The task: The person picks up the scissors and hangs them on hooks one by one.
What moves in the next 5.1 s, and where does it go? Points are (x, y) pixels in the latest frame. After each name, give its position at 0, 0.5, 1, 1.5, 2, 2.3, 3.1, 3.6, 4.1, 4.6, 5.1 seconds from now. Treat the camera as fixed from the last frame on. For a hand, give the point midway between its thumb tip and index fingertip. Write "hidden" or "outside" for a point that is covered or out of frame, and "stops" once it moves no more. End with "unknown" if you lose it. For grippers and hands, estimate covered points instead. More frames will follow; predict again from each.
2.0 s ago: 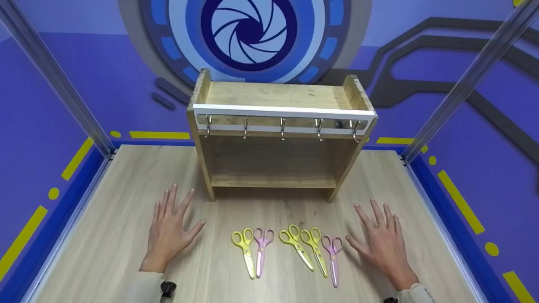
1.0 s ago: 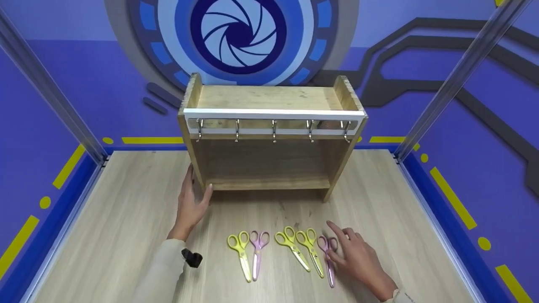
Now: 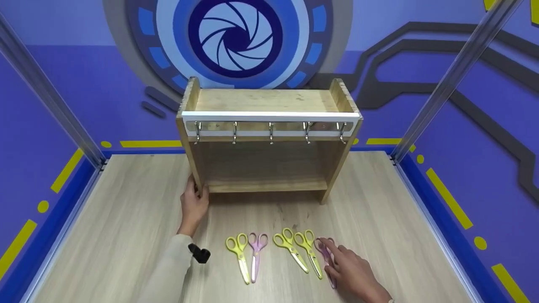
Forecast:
pink scissors: (327, 256) (335, 249) (334, 248) (334, 246) (341, 224) (348, 202) (350, 161) (346, 156) (342, 156) (337, 156) (334, 156)
right hand: (324, 256) (341, 250) (346, 254) (346, 254) (353, 231) (359, 210) (358, 171) (352, 167) (348, 166) (339, 170) (337, 170)

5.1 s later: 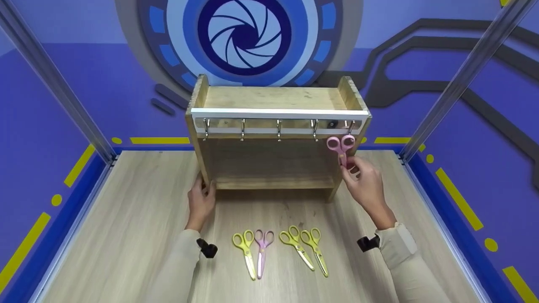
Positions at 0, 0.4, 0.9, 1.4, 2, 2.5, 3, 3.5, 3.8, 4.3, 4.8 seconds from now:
yellow scissors: (316, 249) (316, 249) (316, 249) (316, 249) (316, 249) (316, 249) (315, 248) (318, 246) (323, 245) (326, 243) (327, 238)
right hand: (345, 168) (344, 168) (346, 169) (343, 193) (321, 223) (314, 241) (313, 247) (317, 246) (326, 247) (331, 245) (334, 245)

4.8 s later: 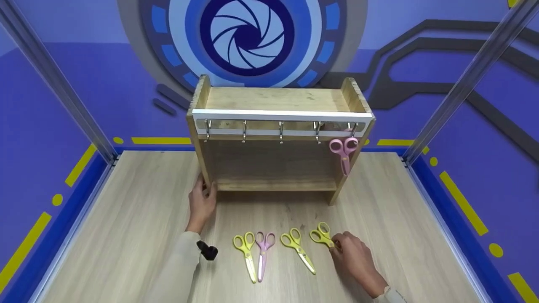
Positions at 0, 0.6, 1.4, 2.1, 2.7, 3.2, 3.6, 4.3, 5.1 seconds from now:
yellow scissors: (328, 242) (328, 241) (333, 222) (333, 180) (325, 162) (322, 161) (320, 161) (314, 158) (311, 156)
right hand: (335, 248) (335, 249) (340, 230) (340, 189) (332, 170) (328, 169) (326, 168) (318, 171) (315, 171)

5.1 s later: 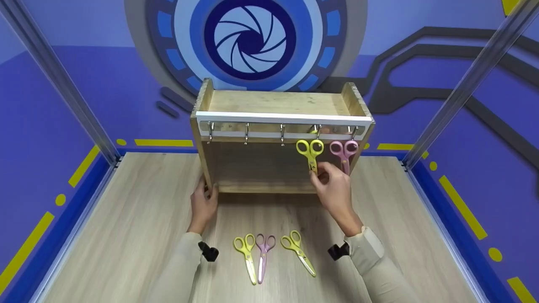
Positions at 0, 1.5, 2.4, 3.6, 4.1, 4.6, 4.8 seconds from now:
right hand: (315, 174) (308, 212) (302, 254) (309, 259) (315, 254) stops

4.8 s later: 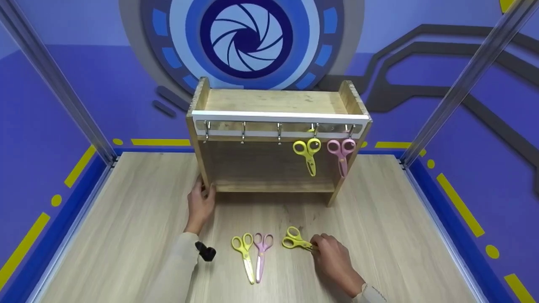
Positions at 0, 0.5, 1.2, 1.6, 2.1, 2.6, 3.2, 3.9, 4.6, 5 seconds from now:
yellow scissors: (302, 242) (301, 242) (301, 243) (301, 230) (299, 198) (289, 177) (281, 161) (280, 160) (277, 158) (276, 158)
right hand: (314, 251) (314, 251) (315, 250) (317, 237) (314, 206) (302, 187) (292, 176) (289, 175) (284, 173) (283, 174)

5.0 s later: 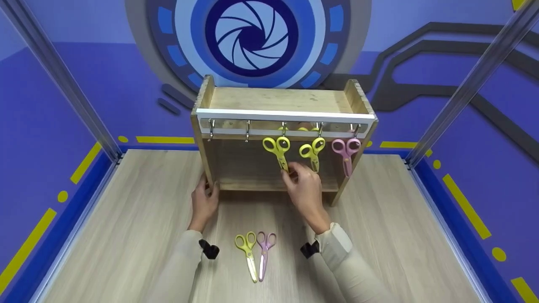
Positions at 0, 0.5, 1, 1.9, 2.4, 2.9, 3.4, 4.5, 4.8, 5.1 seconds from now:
right hand: (287, 173) (290, 172) (285, 200) (263, 248) (264, 256) (269, 255) (292, 249) stops

